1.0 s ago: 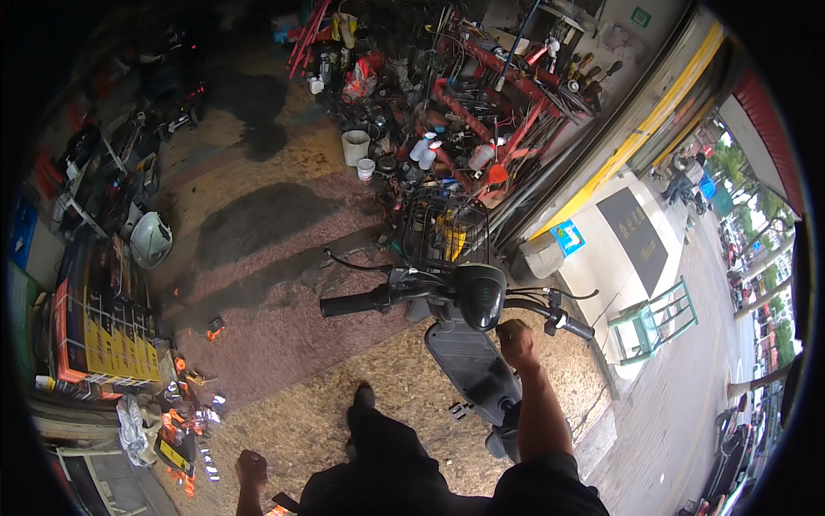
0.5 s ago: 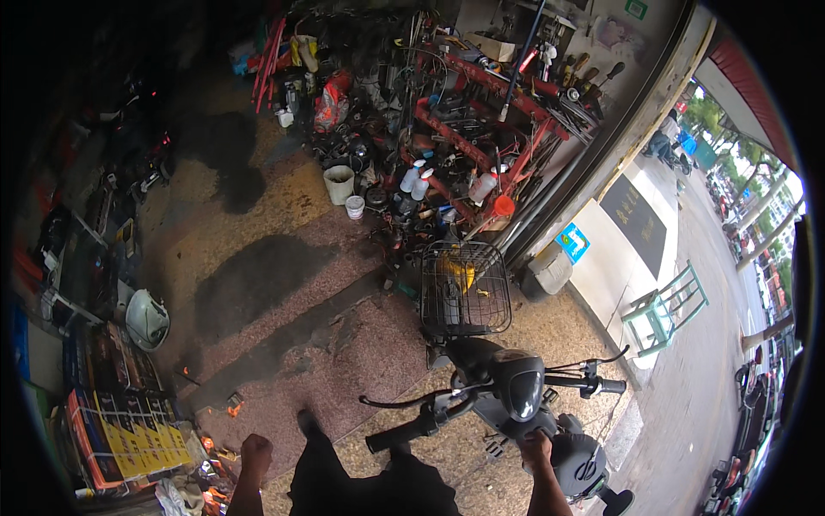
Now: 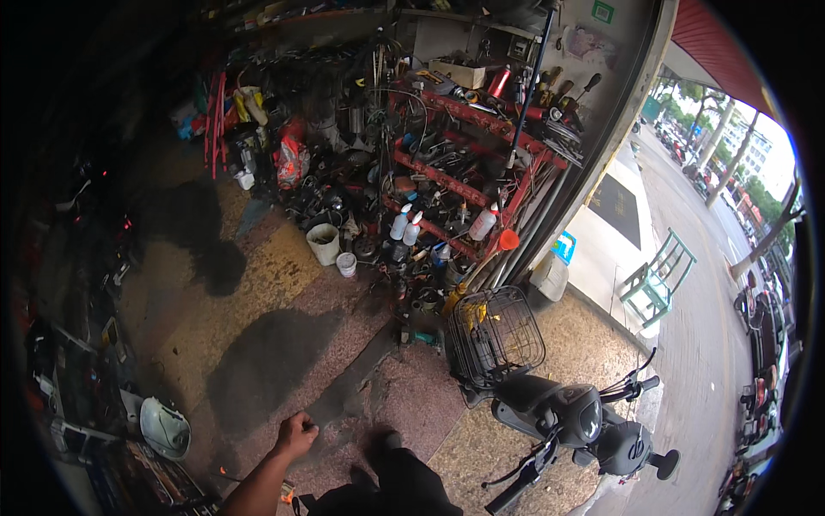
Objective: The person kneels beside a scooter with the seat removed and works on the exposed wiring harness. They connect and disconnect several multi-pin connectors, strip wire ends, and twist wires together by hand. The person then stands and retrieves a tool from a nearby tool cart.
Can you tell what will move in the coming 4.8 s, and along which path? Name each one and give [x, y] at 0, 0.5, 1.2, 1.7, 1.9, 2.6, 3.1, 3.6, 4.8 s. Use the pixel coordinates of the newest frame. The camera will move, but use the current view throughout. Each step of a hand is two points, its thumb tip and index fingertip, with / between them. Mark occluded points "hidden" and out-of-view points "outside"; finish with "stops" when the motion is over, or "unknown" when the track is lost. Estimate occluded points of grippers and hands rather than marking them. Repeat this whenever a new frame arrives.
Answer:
left hand: [316, 429]/[309, 425] [238, 409]/[236, 410] [257, 264]/[253, 262] [287, 256]/[285, 255] [303, 231]/[303, 232] [345, 207]/[342, 208] [345, 214]/[343, 213] [338, 210]/[335, 210] [320, 207]/[318, 206]
right hand: outside [414, 461]/[416, 467] [402, 367]/[402, 375] [427, 291]/[428, 299] [441, 293]/[439, 299] [427, 258]/[426, 266] [515, 140]/[518, 142] [494, 130]/[511, 141] [470, 48]/[476, 49]

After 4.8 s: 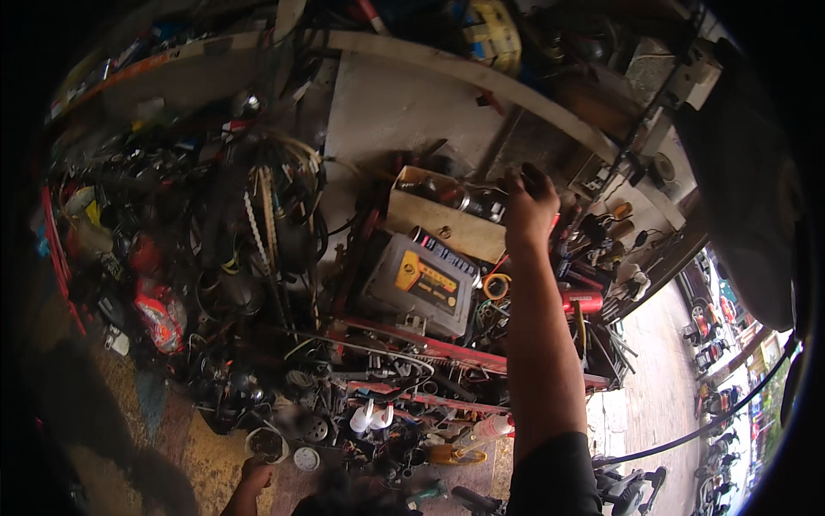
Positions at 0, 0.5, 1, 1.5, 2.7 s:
black electrical tape roll: [532, 178] [499, 339] [459, 446] [439, 510] [467, 421]
left hand: [269, 468]/[267, 470] [269, 459]/[265, 463] [365, 464]/[361, 456] outside/[449, 498] [473, 413]/[479, 399]
right hand: [511, 172]/[514, 166] [509, 343]/[508, 339] [466, 436]/[455, 433] [438, 507]/[429, 503] outside

